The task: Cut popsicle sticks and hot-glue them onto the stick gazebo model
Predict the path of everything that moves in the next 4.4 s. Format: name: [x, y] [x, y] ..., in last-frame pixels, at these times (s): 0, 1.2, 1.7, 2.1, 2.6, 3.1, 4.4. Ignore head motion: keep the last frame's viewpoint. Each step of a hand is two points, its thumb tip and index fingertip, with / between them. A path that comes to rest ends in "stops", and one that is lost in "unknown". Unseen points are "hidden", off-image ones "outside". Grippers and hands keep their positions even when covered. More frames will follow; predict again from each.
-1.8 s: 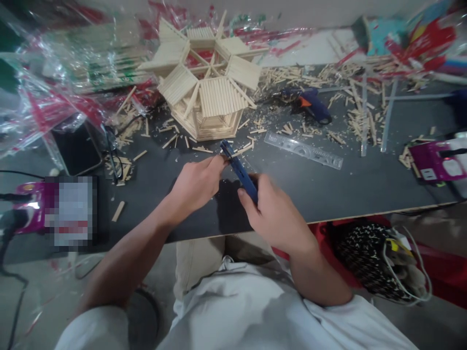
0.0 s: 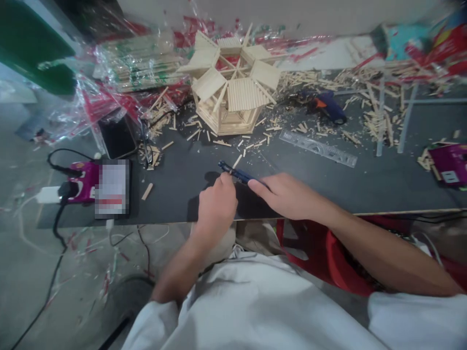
blue cutting pliers: [241, 176] [239, 184] [232, 182] [249, 179] [255, 184] [256, 188] [256, 188]
thin wooden stick: [234, 166] [231, 175] [227, 175] [216, 186] [225, 153] hidden [222, 150]
left hand: [224, 187]/[228, 184] [223, 191]/[225, 192] [222, 190]/[224, 193] [214, 191]/[215, 195] [223, 156]/[218, 160] [219, 151]/[215, 153] [224, 152]/[221, 153]
right hand: [248, 181]/[263, 201] [246, 193]/[260, 200] [244, 192]/[258, 196] [254, 188]/[268, 191] [255, 191]/[264, 163] [219, 136]/[227, 125] [229, 126]/[230, 127]

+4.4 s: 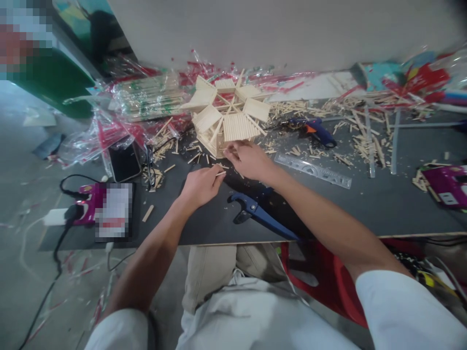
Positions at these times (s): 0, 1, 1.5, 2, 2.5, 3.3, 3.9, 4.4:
blue hot glue gun: [318, 131] [318, 131] [318, 131] [318, 131] [318, 131] [318, 131] [316, 127] [323, 119]
short cut wooden stick piece: [236, 154] [228, 157] [224, 158] [224, 154] [226, 158] [228, 164] hidden hidden
left hand: [222, 175]/[220, 175] [221, 176]/[220, 176] [219, 167]/[220, 170] [220, 161]/[225, 160] [214, 162]/[217, 161] [221, 164]/[223, 166] [221, 167]/[223, 169] [215, 169]/[221, 168]

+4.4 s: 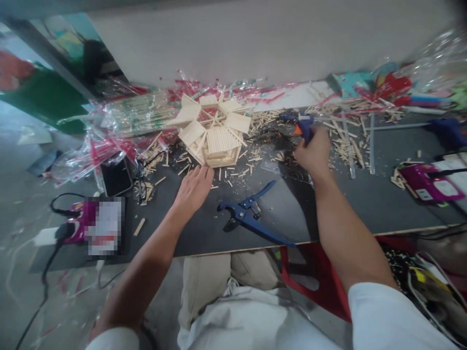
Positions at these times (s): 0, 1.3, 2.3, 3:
blue hot glue gun: [304, 126] [292, 68] [223, 107] [227, 103]
left hand: [205, 179]/[211, 178] [210, 178]/[215, 180] [206, 165]/[208, 165] [208, 164]/[208, 165]
right hand: [301, 142]/[305, 130] [266, 106]/[285, 82] [233, 120]/[238, 115] [243, 120]/[243, 110]

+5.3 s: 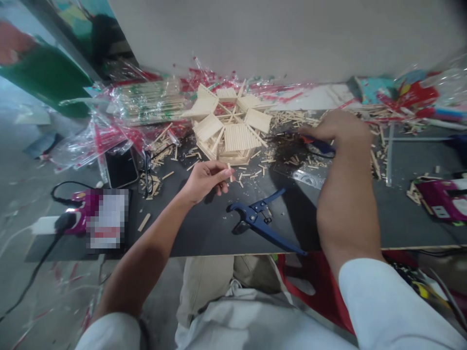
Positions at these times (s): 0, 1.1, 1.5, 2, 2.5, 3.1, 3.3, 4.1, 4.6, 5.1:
short cut wooden stick piece: [230, 172] [223, 170] [225, 141] [223, 142] stops
left hand: [235, 172]/[231, 177] [228, 172]/[224, 180] [220, 153]/[215, 166] [223, 157]/[218, 165] [220, 165]/[220, 153] [223, 160]/[223, 151] [222, 158]/[222, 150] stops
right hand: [300, 130]/[321, 130] [226, 184]/[223, 175] [222, 157]/[226, 141] [221, 153]/[222, 141] [227, 158]/[224, 138] [227, 155]/[222, 136] [226, 156]/[222, 136] [226, 157]/[228, 145] stops

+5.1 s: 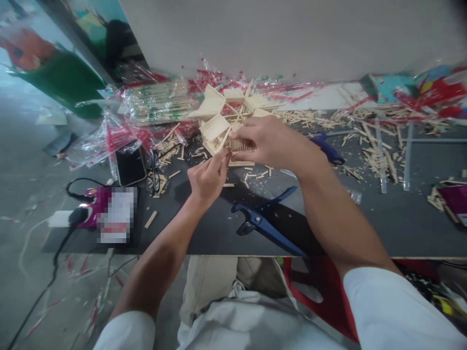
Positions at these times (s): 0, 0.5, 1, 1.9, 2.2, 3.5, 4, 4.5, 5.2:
left hand: [225, 156]/[228, 152] [225, 157]/[228, 153] [226, 156]/[228, 154] [230, 154]/[230, 155] [234, 152]/[229, 156] [223, 177]/[223, 178] [221, 184]/[221, 189] [228, 173]/[226, 174] [223, 179]/[220, 183]
right hand: [232, 157]/[232, 147] [231, 154]/[231, 147] [226, 154]/[231, 147] [238, 152]/[232, 141] [246, 148]/[236, 137] [290, 141]/[291, 140] [284, 145]/[288, 140] [278, 141]/[277, 143] [273, 148]/[271, 146]

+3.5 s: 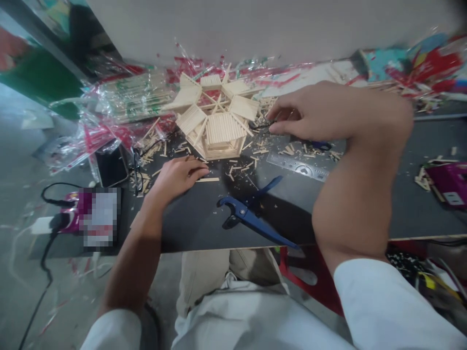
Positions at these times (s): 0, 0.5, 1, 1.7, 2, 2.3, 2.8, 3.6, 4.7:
thin wooden stick: [209, 180] [209, 180] [209, 180] [210, 178] [206, 163] [203, 151] [206, 146] [206, 143] [204, 135]
left hand: [207, 173]/[208, 173] [205, 180]/[206, 185] [209, 169]/[209, 170] [205, 175]/[203, 179] [201, 163]/[204, 175] [200, 162]/[206, 169] [203, 148]/[210, 160] [205, 149]/[213, 158] [214, 152]/[215, 151]
right hand: [269, 131]/[271, 130] [262, 135]/[268, 130] [254, 132]/[255, 134] [250, 140]/[250, 137] [234, 132]/[232, 131] [217, 131]/[212, 132] [214, 134]/[208, 133] [210, 130]/[209, 135] [212, 128]/[209, 133]

